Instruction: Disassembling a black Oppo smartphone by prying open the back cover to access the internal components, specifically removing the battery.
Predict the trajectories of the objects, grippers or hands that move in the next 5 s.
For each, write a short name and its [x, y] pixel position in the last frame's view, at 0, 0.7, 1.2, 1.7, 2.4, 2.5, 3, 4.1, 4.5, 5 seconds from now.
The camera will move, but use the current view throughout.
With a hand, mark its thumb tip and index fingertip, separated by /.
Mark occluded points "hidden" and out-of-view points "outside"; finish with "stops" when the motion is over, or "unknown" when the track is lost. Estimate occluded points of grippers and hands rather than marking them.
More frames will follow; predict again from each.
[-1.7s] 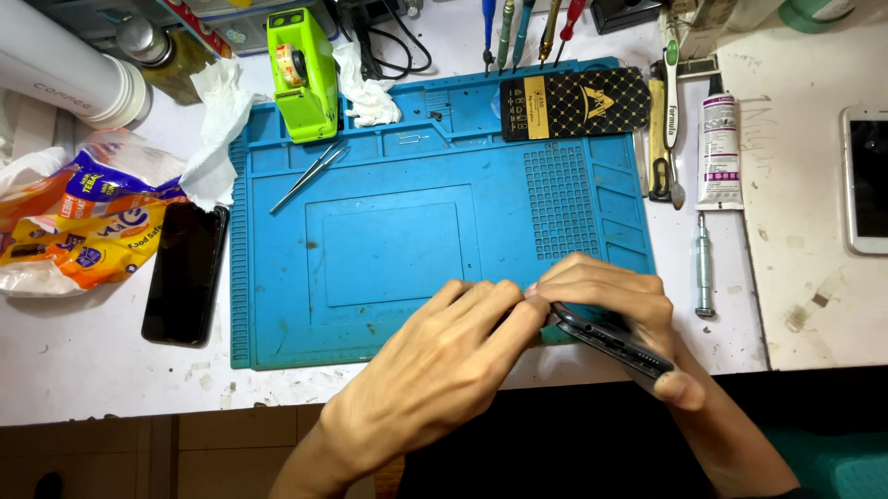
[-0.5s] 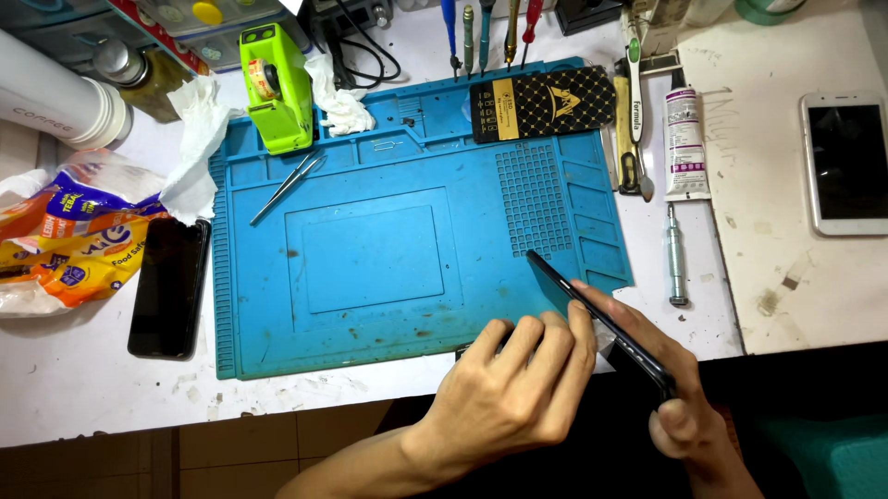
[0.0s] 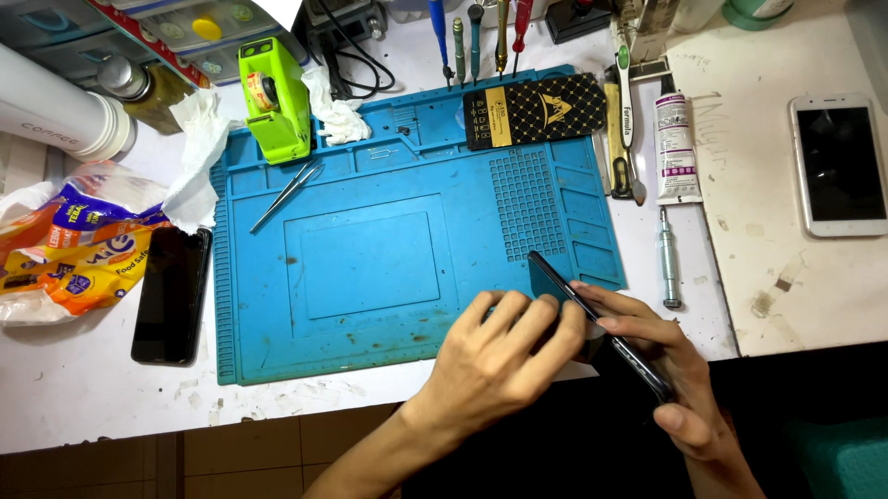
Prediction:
black Oppo smartphone body: [597, 326] [545, 294] [535, 291] [498, 270] [518, 277] [525, 277] [524, 279] [549, 256] [542, 275] [526, 290]
metal pry blade with black handle: [590, 333] [504, 325] [491, 322] [464, 299] [481, 304] [481, 304] [490, 298] [515, 327] [506, 328] [478, 323]
left hand: [579, 329]/[570, 306] [559, 345]/[520, 334] [552, 342]/[525, 318] [534, 332]/[488, 304] [540, 348]/[496, 311] [540, 354]/[500, 306] [541, 359]/[513, 263] [536, 318]/[528, 314] [528, 308]/[524, 308] [511, 295]/[511, 302]
right hand: [662, 409]/[599, 329] [567, 393]/[557, 325] [584, 383]/[547, 315] [537, 370]/[514, 252] [554, 370]/[530, 218] [544, 372]/[538, 219] [544, 362]/[548, 199] [540, 336]/[569, 188] [536, 354]/[551, 202] [541, 374]/[532, 217]

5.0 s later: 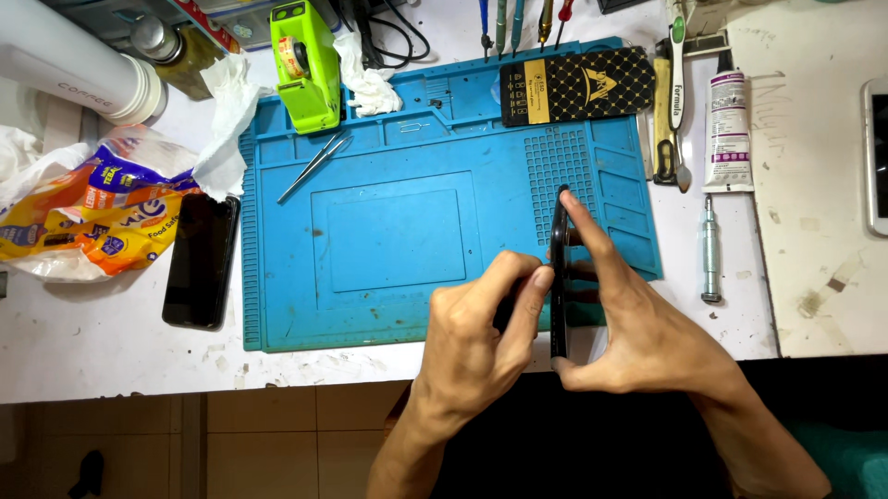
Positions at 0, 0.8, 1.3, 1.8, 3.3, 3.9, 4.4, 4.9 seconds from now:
black Oppo smartphone body: [558, 274] [539, 262] [559, 263] [562, 253] [581, 236] [579, 266] [552, 256] [508, 248]
silver phone battery with green tab: hidden hidden hidden hidden hidden hidden [555, 268] [510, 262]
metal pry blade with black handle: [508, 305] [484, 277] [485, 252] [497, 227] hidden [502, 248] [499, 265] [469, 258]
left hand: [544, 279]/[543, 286] [521, 241]/[524, 258] [539, 225]/[530, 250] [520, 188]/[521, 221] [582, 330]/[562, 248] [565, 257]/[530, 218] [545, 251]/[543, 242] [484, 237]/[497, 234]
right hand: [565, 361]/[568, 198] [554, 342]/[536, 179] [573, 333]/[545, 170] [571, 325]/[554, 160] [592, 289]/[592, 148] [590, 273]/[562, 176] [577, 260]/[567, 160] [576, 239]/[567, 161]

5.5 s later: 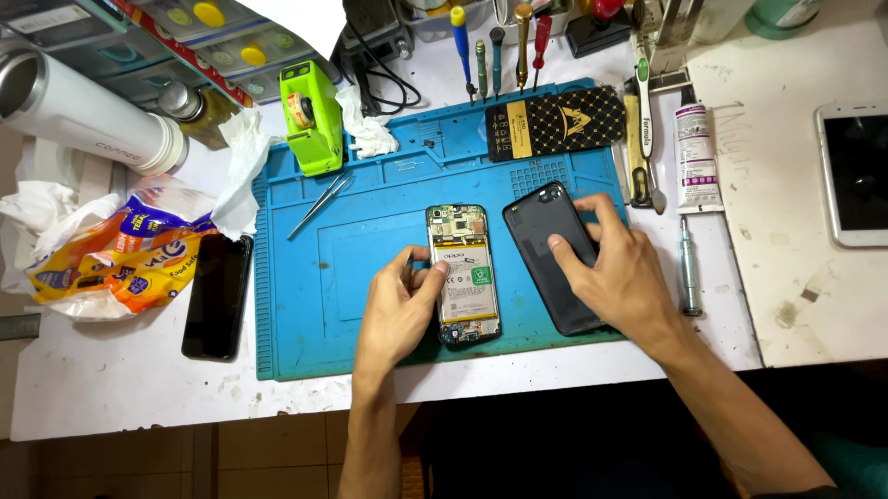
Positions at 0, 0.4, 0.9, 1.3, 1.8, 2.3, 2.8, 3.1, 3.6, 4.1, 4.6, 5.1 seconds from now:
black Oppo smartphone body: [463, 274] [464, 280] [467, 275] [466, 274] [466, 274] [468, 272] [469, 275] [495, 289] [504, 296] [507, 283] [512, 280] [526, 243]
black phone back cover: [558, 258] [559, 262] [532, 269] [530, 271] [525, 268] [533, 267] [534, 266] [498, 224] stops
silver phone battery with green tab: [466, 283] [467, 288] [471, 284] [467, 284] [470, 283] [472, 283] [473, 286] [496, 303] [504, 313] [512, 298] [516, 296] [518, 262]
metal pry blade with black handle: [433, 278] [417, 275] [433, 261] [370, 236] [351, 257] stops
left hand: [451, 264]/[452, 261] [443, 267]/[428, 293] [451, 257]/[429, 277] [397, 234]/[373, 216] [490, 268]/[433, 261] [492, 272]/[434, 257] [454, 256]/[443, 257] [476, 271]/[467, 263] [482, 283]/[475, 268] [481, 280]/[473, 262] [490, 282]/[481, 258] [525, 292]/[519, 267]
right hand: [556, 245]/[568, 210] [576, 231]/[595, 263] [566, 239]/[590, 257] [567, 240]/[580, 238] [563, 246]/[577, 233] [578, 248]/[576, 224] [581, 236]/[582, 217] [545, 280]/[544, 224] [541, 295]/[526, 258] [533, 318]/[535, 213] [526, 296]/[521, 255] [539, 299]/[544, 245]

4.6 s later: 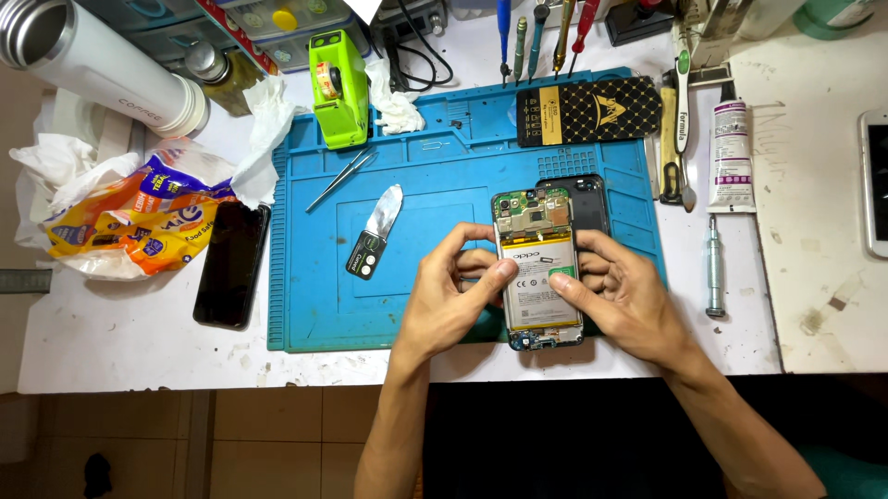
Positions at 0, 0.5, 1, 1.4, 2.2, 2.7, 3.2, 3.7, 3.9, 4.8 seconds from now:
black Oppo smartphone body: [537, 268] [555, 231] [553, 237] [555, 235] [568, 251] [575, 295] [598, 283] [592, 282] [575, 275] [494, 269]
silver phone battery with green tab: [540, 284] [545, 249] [543, 253] [544, 250] [560, 268] [570, 305] [534, 294] [508, 287] [480, 283] [430, 287]
left hand: [515, 268]/[506, 243] [553, 280]/[549, 254] [550, 283]/[547, 271] [551, 279]/[545, 259] [558, 301]/[562, 295] [573, 319]/[571, 325] [485, 293]/[485, 290] [446, 275]/[453, 274] [423, 278]/[429, 275] [376, 289]/[380, 286]
right hand: [549, 285]/[547, 244] [562, 290]/[570, 235] [558, 292]/[569, 239] [558, 295]/[573, 241] [567, 314]/[565, 244] [591, 353]/[544, 255] [597, 319]/[568, 267] [567, 312]/[548, 262] [560, 293]/[532, 260] [504, 259]/[525, 260]

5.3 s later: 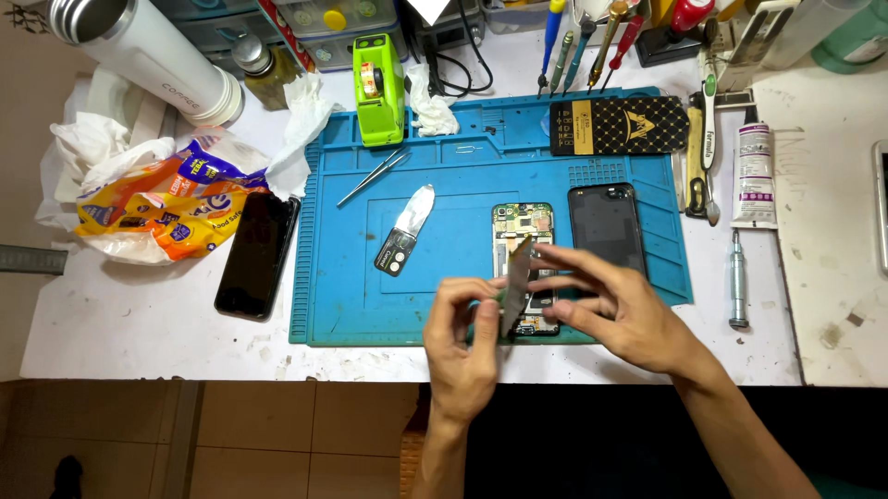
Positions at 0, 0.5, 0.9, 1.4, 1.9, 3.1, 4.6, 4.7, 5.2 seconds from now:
silver phone battery with green tab: [516, 286] [597, 301] [620, 315] [625, 315] [623, 316] [640, 307] [632, 308] stops
left hand: [482, 297]/[484, 296] [581, 301]/[586, 289] [595, 282]/[595, 285] [592, 285]/[594, 288] [595, 287]/[596, 292] [611, 280]/[618, 264] [609, 278]/[620, 267] [611, 277]/[617, 268] [608, 276]/[609, 268]
right hand: [555, 304]/[543, 252] [617, 294]/[588, 274] [601, 316]/[593, 293] [607, 310]/[601, 302] [607, 313]/[609, 314] [613, 297]/[614, 302] [610, 304]/[606, 298] [604, 307]/[606, 303] [603, 299]/[599, 300]

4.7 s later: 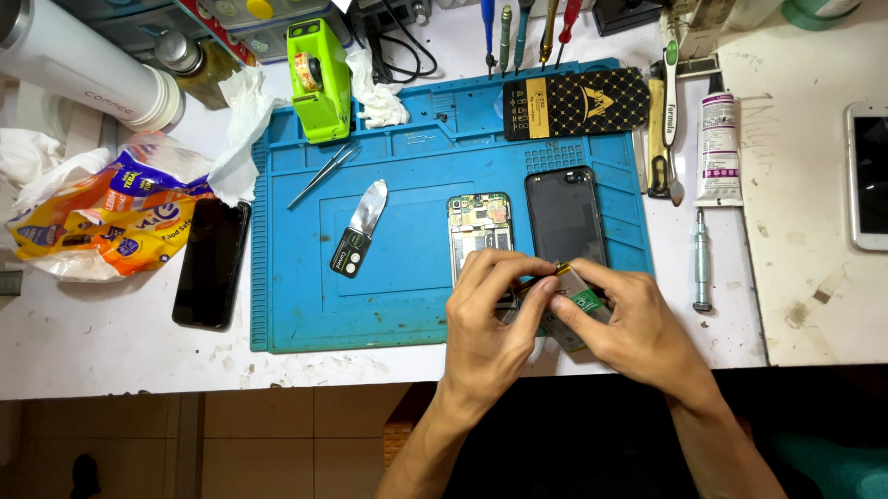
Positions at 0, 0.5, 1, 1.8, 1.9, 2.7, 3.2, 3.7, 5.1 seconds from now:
left hand: [552, 277]/[556, 267] [548, 275]/[547, 269] [545, 279]/[544, 277] [514, 288]/[523, 302] [514, 285]/[522, 300] [523, 287]/[516, 270] [529, 269]/[529, 272] [525, 269]/[526, 279] [522, 257]/[533, 274]
right hand: [556, 302]/[559, 297] [554, 295]/[550, 296] [553, 298]/[556, 299] [539, 323]/[556, 322] [537, 325]/[561, 329] [539, 297]/[550, 295] [544, 293]/[549, 295] [541, 288]/[544, 294] [549, 288]/[557, 300]

